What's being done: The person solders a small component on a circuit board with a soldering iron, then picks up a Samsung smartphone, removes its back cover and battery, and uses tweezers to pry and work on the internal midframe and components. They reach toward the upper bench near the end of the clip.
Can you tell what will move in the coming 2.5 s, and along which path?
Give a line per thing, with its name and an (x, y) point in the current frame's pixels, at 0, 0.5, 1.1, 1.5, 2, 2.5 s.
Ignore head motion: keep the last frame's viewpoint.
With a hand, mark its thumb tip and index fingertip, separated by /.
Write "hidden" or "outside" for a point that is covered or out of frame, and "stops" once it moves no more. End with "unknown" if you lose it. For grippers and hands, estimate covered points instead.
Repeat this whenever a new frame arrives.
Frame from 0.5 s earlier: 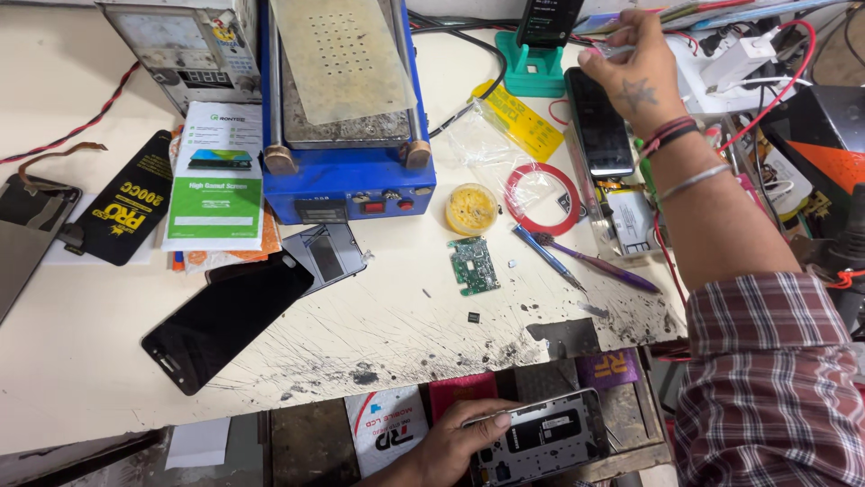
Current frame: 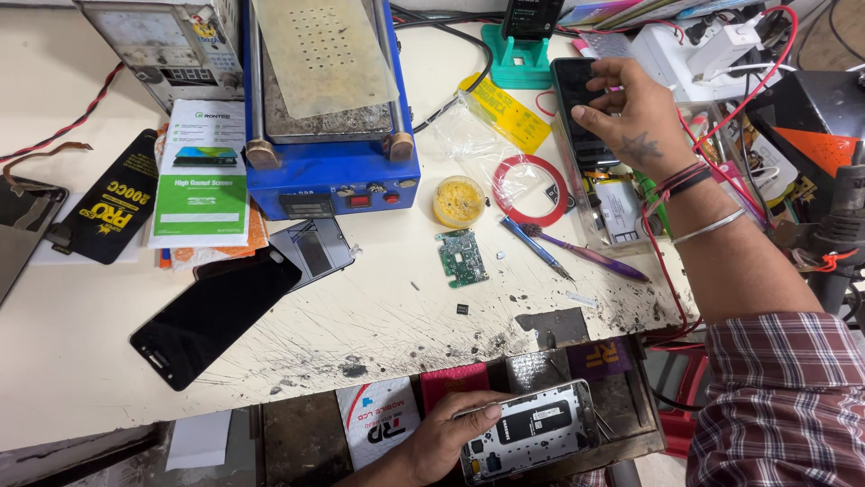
Samsung smartphone with exposed midframe: (528, 433) (528, 429) (528, 433) (531, 425) (533, 414) (533, 413)
right hand: (578, 114)/(599, 70) (573, 116)/(584, 80) (552, 172)/(555, 141) (566, 50)/(582, 19) (519, 35)/outside (518, 38)/(547, 6)

